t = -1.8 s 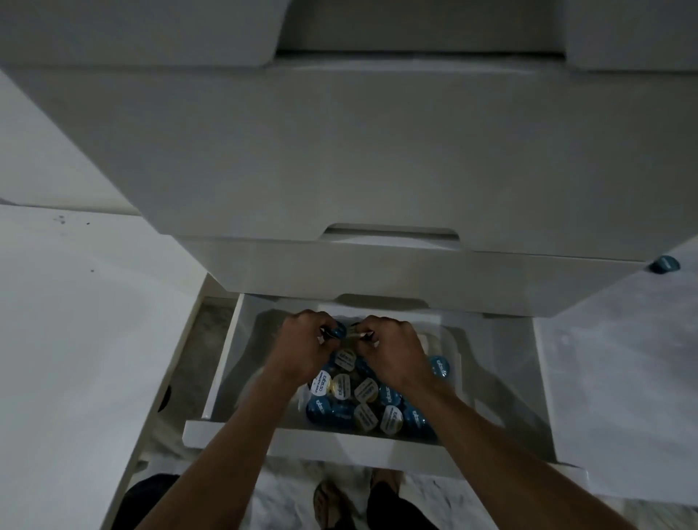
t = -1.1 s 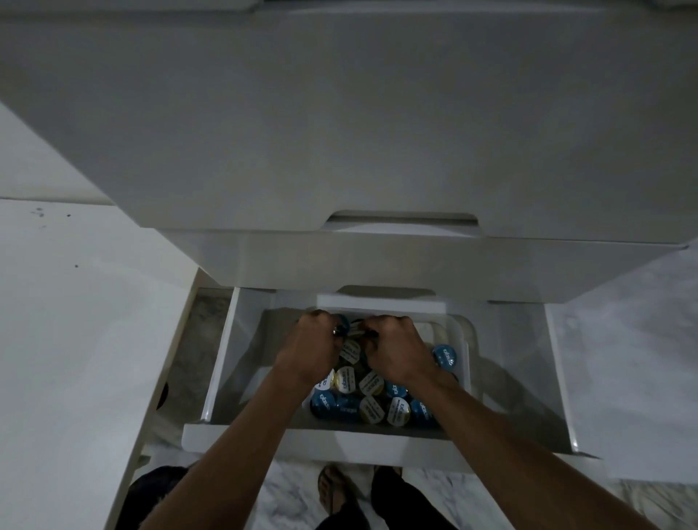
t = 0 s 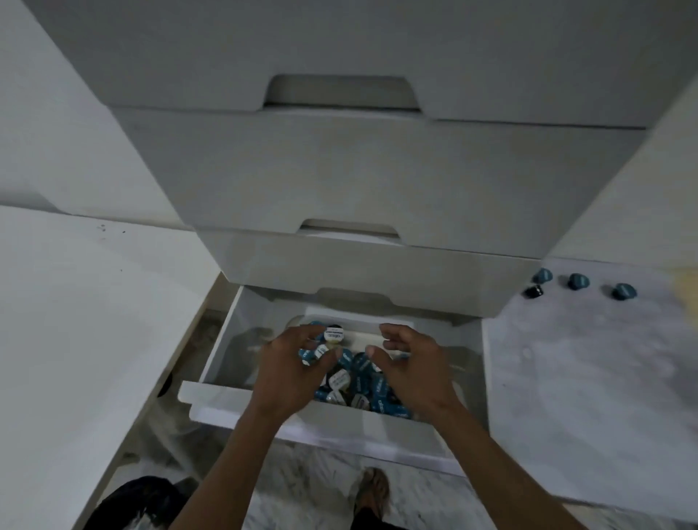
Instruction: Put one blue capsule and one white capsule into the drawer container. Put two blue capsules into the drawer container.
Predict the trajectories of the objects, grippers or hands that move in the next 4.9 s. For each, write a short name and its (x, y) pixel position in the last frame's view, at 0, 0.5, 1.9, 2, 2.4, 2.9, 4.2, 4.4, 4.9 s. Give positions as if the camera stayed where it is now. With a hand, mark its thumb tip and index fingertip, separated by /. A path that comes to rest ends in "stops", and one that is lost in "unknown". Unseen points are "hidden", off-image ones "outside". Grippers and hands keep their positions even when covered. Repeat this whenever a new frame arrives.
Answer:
blue capsule: (578, 282) (578, 282) (585, 281) (585, 282) (618, 299) (617, 384) (361, 336) stops
blue capsule: (623, 292) (623, 292) (630, 289) (631, 290) (664, 297) outside (384, 337) stops
left hand: (337, 349)/(328, 332) (577, 468)/(556, 428) (595, 286)/(583, 276) (596, 287)/(583, 279) (627, 308)/(619, 295) (628, 402)/(620, 380) (363, 345)/(362, 331) (357, 344)/(360, 331) (360, 348)/(357, 341)
right hand: (370, 348)/(379, 327) (623, 456)/(621, 428) (619, 298)/(625, 292) (618, 296)/(625, 292) (652, 309)/(659, 300) (688, 378)/(682, 358) (387, 345)/(381, 334) (383, 342)/(381, 332) (386, 344)/(383, 340)

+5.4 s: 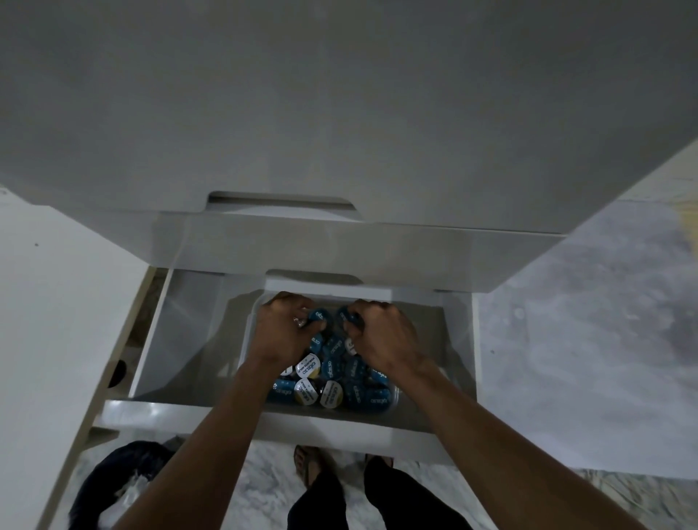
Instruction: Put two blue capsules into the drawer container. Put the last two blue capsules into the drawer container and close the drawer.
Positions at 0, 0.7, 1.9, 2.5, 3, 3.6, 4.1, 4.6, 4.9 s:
blue capsule: (527, 241) (527, 241) (527, 241) (523, 244) (530, 247) (594, 335) (336, 371) (364, 311) (367, 317)
blue capsule: (537, 221) (537, 221) (537, 221) (540, 227) (552, 236) (619, 302) (426, 371) (397, 314) (394, 319)
left hand: (323, 325)/(314, 309) (296, 352)/(279, 331) (563, 242)/(538, 229) (532, 252)/(528, 241) (542, 254)/(531, 245) (621, 354)/(602, 335) (347, 391)/(336, 373) (366, 322)/(369, 307) (366, 326)/(376, 309)
right hand: (348, 318)/(348, 309) (370, 357)/(380, 329) (600, 228)/(597, 209) (549, 236)/(544, 222) (556, 245)/(558, 235) (626, 318)/(629, 302) (423, 395)/(429, 377) (396, 324)/(394, 315) (393, 327)/(392, 314)

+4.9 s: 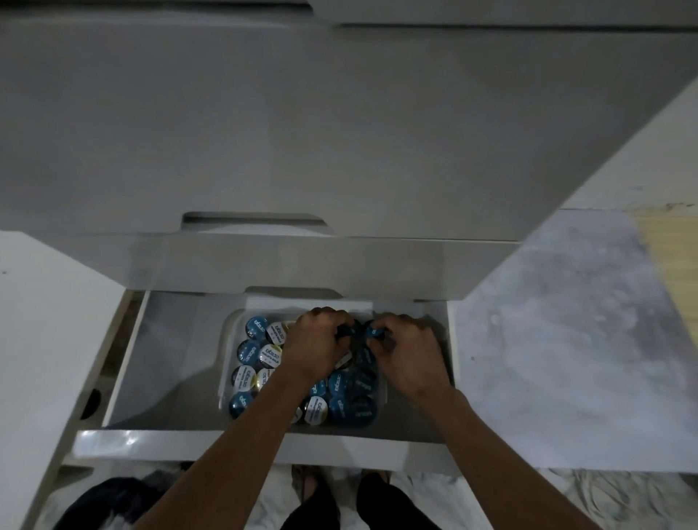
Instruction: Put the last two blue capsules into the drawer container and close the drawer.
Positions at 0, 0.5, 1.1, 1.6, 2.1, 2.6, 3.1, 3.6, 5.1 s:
blue capsule: (374, 331) (366, 330) (361, 332) (361, 332) (361, 333) (359, 334) (360, 336) (360, 344) (360, 344)
left hand: (346, 340)/(356, 322) (338, 337)/(348, 332) (340, 330)/(343, 334) (340, 336)/(336, 343) (337, 340)/(337, 339) (292, 326)/(284, 337) (293, 341)/(283, 327) (271, 348)/(260, 330) (242, 440)/(198, 399)
right hand: (372, 339)/(371, 326) (370, 338)/(362, 323) (370, 344)/(365, 340) (368, 352)/(366, 344) (360, 346)/(358, 332) (360, 344)/(355, 328) (356, 349)/(355, 326) (349, 356)/(353, 325) (351, 437)/(382, 407)

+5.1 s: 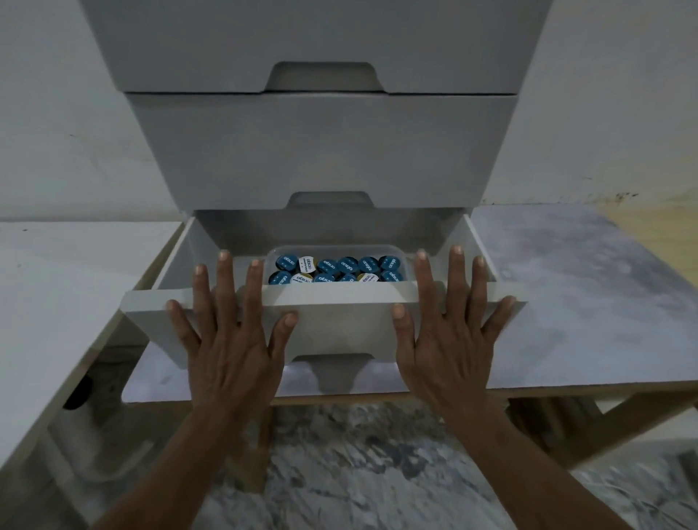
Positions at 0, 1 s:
white plastic drawer: (327, 322) (337, 237)
left hand: (290, 320)/(253, 263) (311, 226)/(271, 182)
right hand: (402, 305)/(430, 255) (377, 222)/(407, 185)

